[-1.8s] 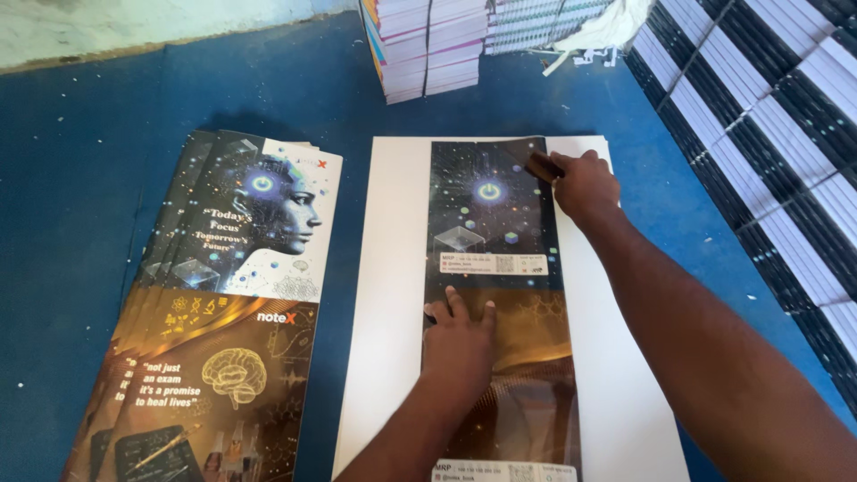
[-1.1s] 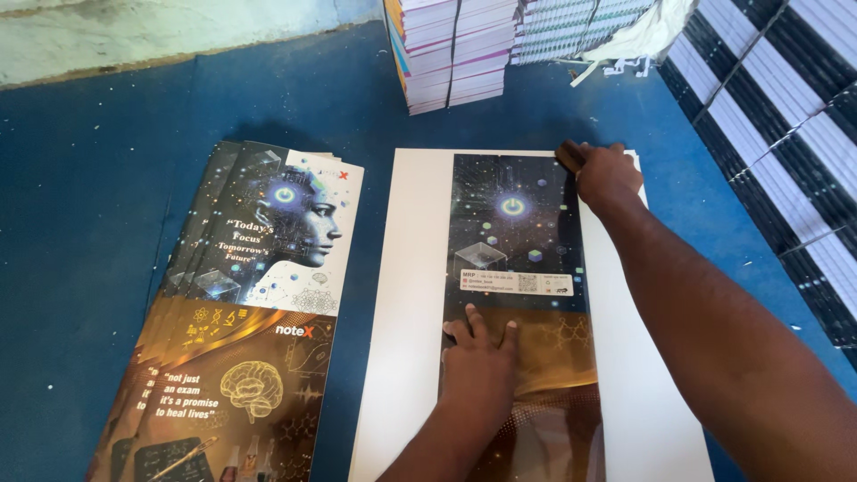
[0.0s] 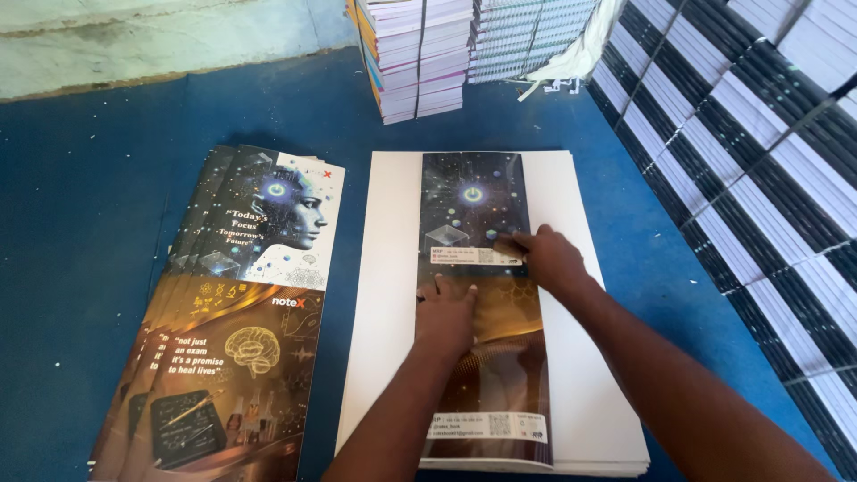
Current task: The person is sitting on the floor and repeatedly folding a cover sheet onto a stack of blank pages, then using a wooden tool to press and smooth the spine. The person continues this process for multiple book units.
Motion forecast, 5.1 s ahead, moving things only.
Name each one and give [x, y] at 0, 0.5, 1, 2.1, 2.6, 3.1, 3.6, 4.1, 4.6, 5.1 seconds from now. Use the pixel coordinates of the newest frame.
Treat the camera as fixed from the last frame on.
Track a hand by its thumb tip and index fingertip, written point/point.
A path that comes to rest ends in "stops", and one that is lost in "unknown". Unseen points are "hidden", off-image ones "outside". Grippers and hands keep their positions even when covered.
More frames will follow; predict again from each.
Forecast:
dark wooden creasing tool: [512, 246] [524, 302] [522, 373] [588, 440] [653, 387] [680, 372] stops
left hand: [471, 340]/[473, 286] [471, 341]/[474, 285] [472, 340]/[473, 285] [473, 343]/[474, 287] [473, 342]/[470, 288] [473, 336]/[466, 288] [472, 335]/[460, 291] stops
right hand: [524, 252]/[515, 234] [532, 310]/[518, 291] [540, 376]/[518, 351] [593, 441]/[581, 422] [649, 364]/[645, 341] [544, 363]/[557, 321] [542, 363]/[547, 321] stops

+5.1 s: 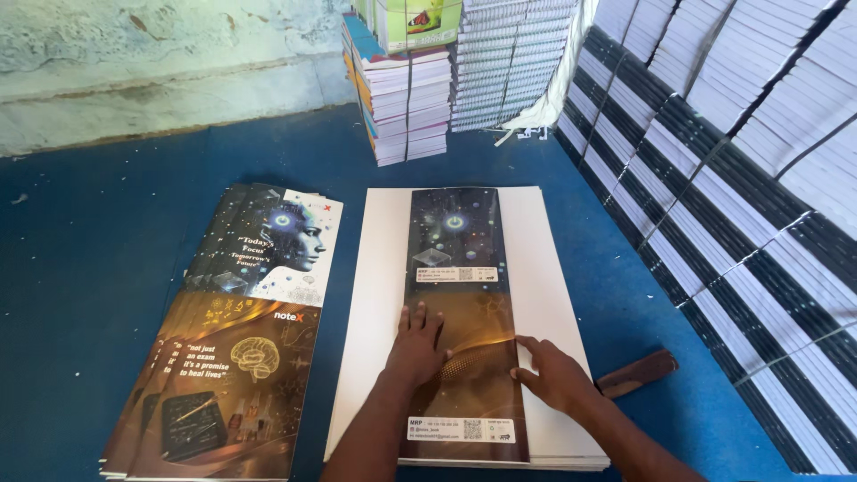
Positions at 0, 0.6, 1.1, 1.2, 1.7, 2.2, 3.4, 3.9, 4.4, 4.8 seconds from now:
printed notebook cover with pages: [461, 308] [462, 306] [461, 308] [461, 309] [472, 292] [462, 289] [419, 319] [360, 313] [287, 306] [255, 315]
left hand: [451, 354]/[440, 312] [450, 353]/[440, 311] [450, 355]/[440, 313] [449, 355]/[440, 314] [496, 317]/[465, 293] [474, 277]/[468, 268] [376, 324]/[381, 312] [317, 320]/[322, 307] [239, 324]/[236, 308] [203, 329]/[200, 303]
right hand: [515, 371]/[519, 335] [515, 370]/[519, 334] [510, 363]/[518, 342] [510, 355]/[518, 342] [513, 319]/[508, 294] [495, 323]/[481, 310] [508, 372]/[515, 344] [507, 376]/[512, 342] stops

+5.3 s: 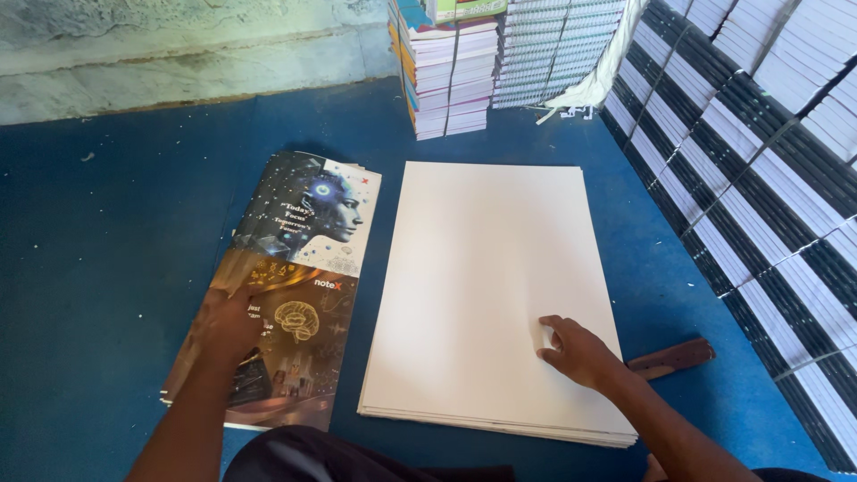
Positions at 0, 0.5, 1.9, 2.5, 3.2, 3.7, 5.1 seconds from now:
printed notebook cover with pages: [495, 289] [495, 289] [496, 282] [496, 282] [496, 277] [494, 279] [502, 269]
left hand: [260, 325]/[250, 288] [263, 322]/[257, 294] [374, 336]/[372, 319] [386, 329]/[380, 324] [385, 329]/[386, 323] [386, 329]/[384, 329] [375, 312]/[378, 320]
right hand: [540, 353]/[545, 319] [540, 352]/[545, 317] [581, 330]/[615, 332] [583, 327]/[614, 328] [598, 310]/[619, 318] [596, 316]/[613, 329] [602, 303]/[607, 300]

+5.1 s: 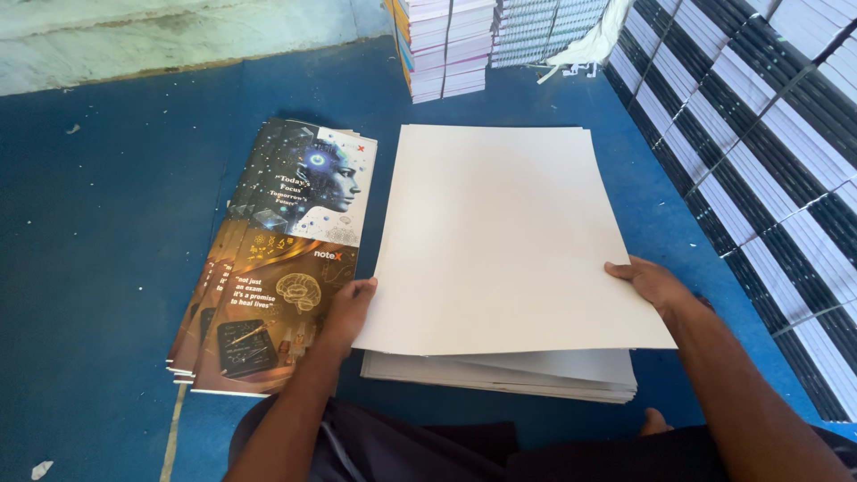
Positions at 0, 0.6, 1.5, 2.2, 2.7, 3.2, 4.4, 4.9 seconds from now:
left hand: [373, 281]/[377, 289] [366, 277]/[373, 286] [377, 320]/[358, 333] [375, 326]/[358, 331] [374, 319]/[365, 325] [381, 317]/[384, 317] [395, 320]/[392, 309] [394, 311]/[391, 304]
right hand: [604, 266]/[609, 263] [604, 268]/[613, 264] [594, 272]/[592, 282] [583, 279]/[585, 279] [586, 282]/[587, 278] [590, 283]/[590, 278] [608, 279]/[620, 266] [611, 283]/[623, 272]

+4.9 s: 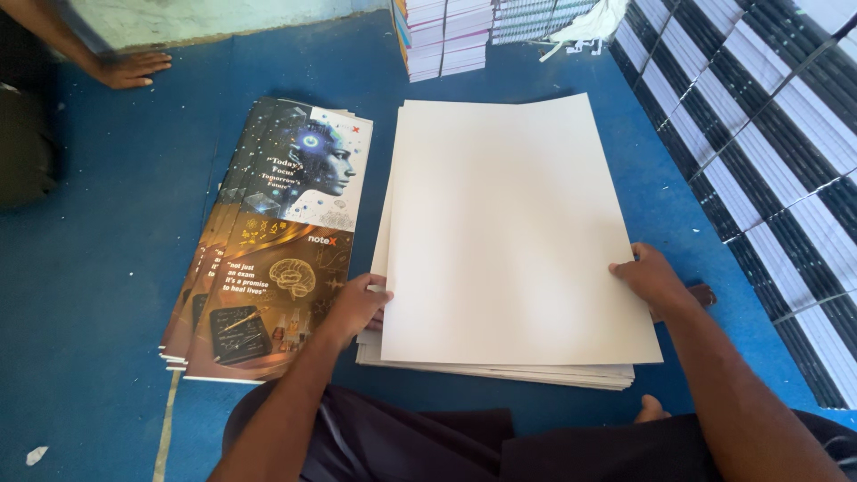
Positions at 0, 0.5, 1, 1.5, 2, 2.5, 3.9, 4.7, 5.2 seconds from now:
printed notebook cover with pages: [506, 225] [521, 220] [533, 220] [542, 220] [528, 220] [523, 216] [503, 209] [494, 213] [490, 211]
left hand: [389, 295]/[386, 287] [406, 266]/[406, 263] [419, 264]/[415, 253] [429, 269]/[425, 253] [434, 268]/[430, 251] [439, 266]/[436, 249] [434, 269]/[434, 252] [450, 267]/[434, 254] [449, 272]/[434, 258]
right hand: [610, 265]/[622, 254] [639, 251]/[638, 243] [661, 231]/[665, 221] [663, 207]/[658, 213] [610, 199]/[602, 195] [545, 226]/[537, 194] [475, 261]/[502, 191] [463, 261]/[491, 196] [484, 231]/[503, 192]

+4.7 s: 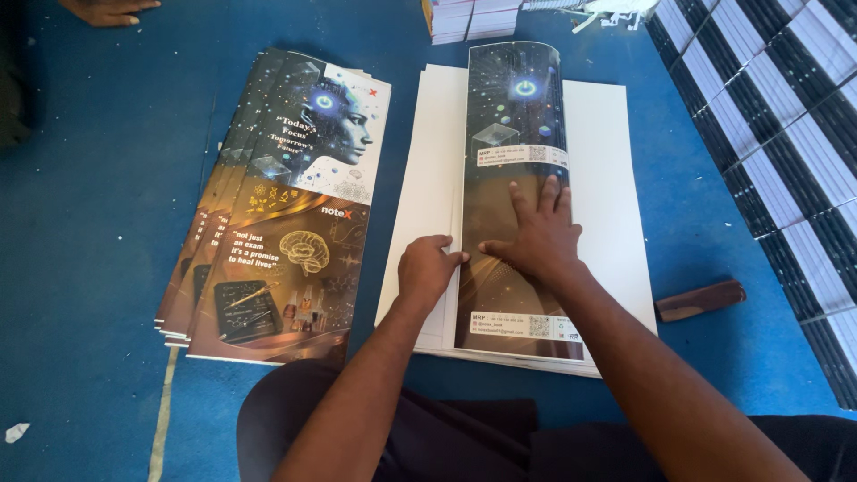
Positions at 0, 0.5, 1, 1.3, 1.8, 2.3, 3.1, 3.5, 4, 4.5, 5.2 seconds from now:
left hand: [466, 256]/[448, 240] [464, 261]/[449, 245] [464, 259]/[448, 243] [462, 261]/[447, 243] [460, 259]/[450, 243] [458, 260]/[451, 244] [458, 262]/[454, 246] [457, 263]/[454, 246] [453, 259]/[456, 241] [483, 257]/[470, 231] [480, 255]/[487, 210]
right hand: [482, 251]/[515, 182] [506, 220]/[528, 179] [521, 216]/[553, 174] [520, 218]/[552, 176] [519, 219]/[549, 179] [517, 221]/[547, 180] [514, 223]/[543, 181] [514, 223]/[543, 181] [512, 225]/[542, 183] [509, 228]/[537, 187] [507, 231]/[538, 178]

